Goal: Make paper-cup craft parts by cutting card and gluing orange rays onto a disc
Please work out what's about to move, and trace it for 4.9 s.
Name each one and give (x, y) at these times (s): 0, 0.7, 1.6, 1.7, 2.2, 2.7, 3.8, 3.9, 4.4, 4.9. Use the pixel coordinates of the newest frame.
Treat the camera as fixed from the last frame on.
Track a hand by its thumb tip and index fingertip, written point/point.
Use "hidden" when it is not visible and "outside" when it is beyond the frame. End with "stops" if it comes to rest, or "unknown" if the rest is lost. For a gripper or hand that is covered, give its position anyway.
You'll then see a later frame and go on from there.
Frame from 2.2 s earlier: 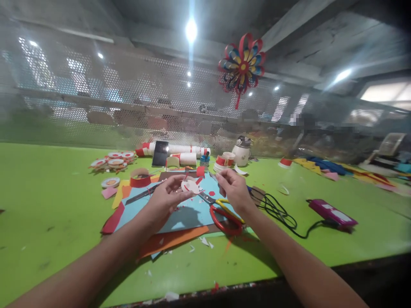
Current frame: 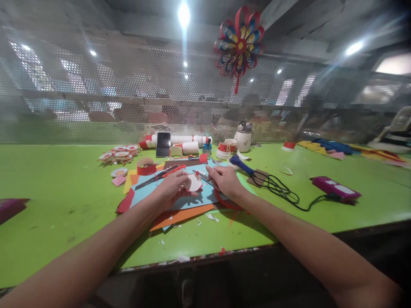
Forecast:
white paper disc with red tabs: (193, 183) (196, 189) (197, 189) (198, 189) (195, 191) (196, 194) (199, 197) (198, 197) (195, 201) (195, 187)
left hand: (195, 184)/(193, 180) (202, 180)/(199, 182) (203, 180)/(197, 179) (204, 179)/(198, 178) (202, 181)/(198, 181) (202, 187)/(198, 186) (204, 189)/(199, 180) (203, 189)/(198, 182) (199, 195)/(203, 178) (192, 180)/(194, 177)
right hand: (205, 169)/(210, 182) (198, 178)/(201, 182) (201, 180)/(203, 179) (202, 179)/(202, 178) (206, 169)/(206, 172) (196, 185)/(197, 186) (199, 188)/(201, 183) (199, 183)/(201, 182) (197, 191)/(196, 192) (203, 180)/(205, 184)

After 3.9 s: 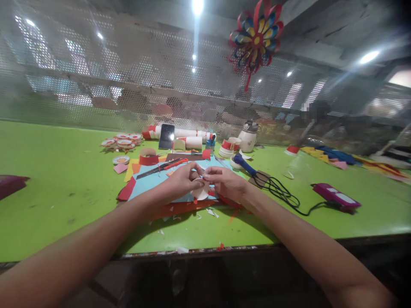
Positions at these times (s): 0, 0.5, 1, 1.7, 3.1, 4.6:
white paper disc with red tabs: (201, 192) (197, 195) (198, 181) (201, 187) (202, 190) (195, 174)
left hand: (206, 184)/(202, 176) (201, 189)/(207, 173) (196, 174)/(198, 172) (205, 181)/(204, 173) (207, 186)/(204, 175) (201, 168)/(199, 169)
right hand: (203, 177)/(205, 177) (200, 185)/(199, 186) (207, 175)/(208, 179) (201, 175)/(207, 179) (198, 177)/(203, 180) (213, 160)/(205, 159)

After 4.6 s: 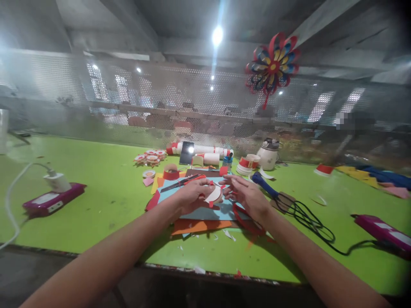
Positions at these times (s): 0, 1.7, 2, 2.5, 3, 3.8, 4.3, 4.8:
white paper disc with red tabs: (213, 194) (134, 189) stops
translucent white plastic straw: hidden hidden (190, 154) (212, 178) (216, 190) (217, 186) (217, 187) (214, 190)
left hand: (219, 188)/(217, 188) (133, 172)/(132, 169) (149, 166)/(152, 166) (210, 169)/(213, 172) (215, 180)/(207, 190) (213, 180)/(210, 187) (215, 183)/(216, 189) (204, 167)/(204, 177)
right hand: (230, 181)/(223, 179) (178, 162)/(178, 159) (188, 155)/(189, 157) (212, 184)/(215, 183) (214, 193)/(215, 195) (216, 186)/(214, 190) (217, 187)/(213, 190) (212, 195)/(212, 201)

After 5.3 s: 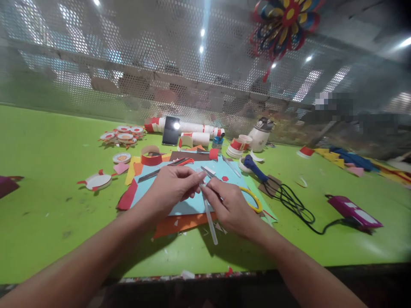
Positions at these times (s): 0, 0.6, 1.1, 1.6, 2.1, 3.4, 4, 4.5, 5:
translucent white plastic straw: (207, 210) (227, 218) (216, 204) (211, 215) (205, 215) (206, 192) (200, 183) (195, 179) (185, 172)
large scissors with red and yellow handles: (224, 186) (224, 186) (224, 186) (224, 186) (224, 186) (224, 186) (226, 187) (230, 165) (216, 185)
left hand: (208, 173)/(199, 190) (210, 172)/(211, 182) (204, 171)/(204, 181) (208, 176)/(210, 189) (207, 175)/(200, 189) (196, 165)/(195, 169) (186, 156)/(183, 160) (181, 155)/(181, 157) (168, 146)/(167, 150)
right hand: (203, 191)/(210, 202) (216, 179)/(221, 198) (211, 188)/(209, 197) (211, 195)/(213, 206) (207, 195)/(212, 204) (242, 202)/(236, 191) (235, 201)/(227, 185) (231, 183)/(227, 175) (227, 199)/(214, 184)

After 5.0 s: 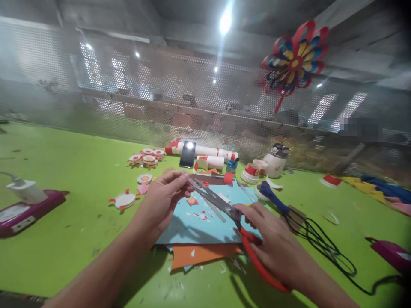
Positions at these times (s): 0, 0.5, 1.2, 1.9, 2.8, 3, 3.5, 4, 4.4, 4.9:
large scissors with red and yellow handles: (235, 215) (229, 212) (229, 213) (229, 215) (238, 217) (237, 217) (241, 216) (241, 222) stops
left hand: (193, 176)/(192, 178) (195, 177)/(193, 180) (194, 179)/(192, 184) (192, 179)/(191, 186) (197, 182)/(198, 183) (197, 181)/(198, 183) (195, 180)/(197, 184) (199, 182)/(200, 186) stops
right hand: (246, 231)/(233, 213) (249, 234)/(232, 214) (253, 231)/(233, 215) (251, 232)/(235, 214) (265, 234)/(243, 213) (264, 233)/(244, 214) (263, 234)/(248, 212) (270, 237)/(249, 215) stops

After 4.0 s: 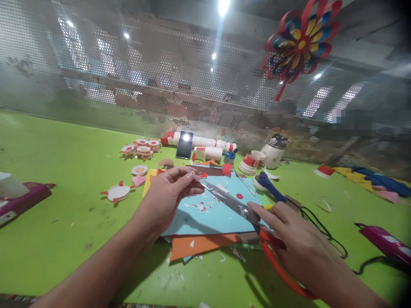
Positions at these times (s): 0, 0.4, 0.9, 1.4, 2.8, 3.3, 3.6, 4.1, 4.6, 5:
translucent white plastic straw: (213, 192) (210, 190) (209, 187) (211, 188) (220, 203) (219, 197) (218, 207) (220, 209) (219, 206) (222, 204)
large scissors with red and yellow handles: (251, 216) (252, 215) (253, 217) (254, 215) (255, 218) (266, 211) (259, 219) (253, 224) (252, 226) (257, 221)
left hand: (199, 172)/(199, 177) (200, 173)/(200, 177) (199, 171)/(199, 175) (199, 171)/(198, 175) (198, 181)/(201, 184) (195, 176)/(197, 180) (205, 177)/(203, 185) stops
right hand: (271, 227)/(251, 206) (273, 227)/(253, 206) (271, 227)/(252, 206) (273, 224)/(253, 204) (272, 225)/(256, 207) (275, 225)/(266, 203) (281, 236)/(260, 212) (275, 235)/(255, 214) (276, 236)/(253, 218) (261, 237)/(251, 215)

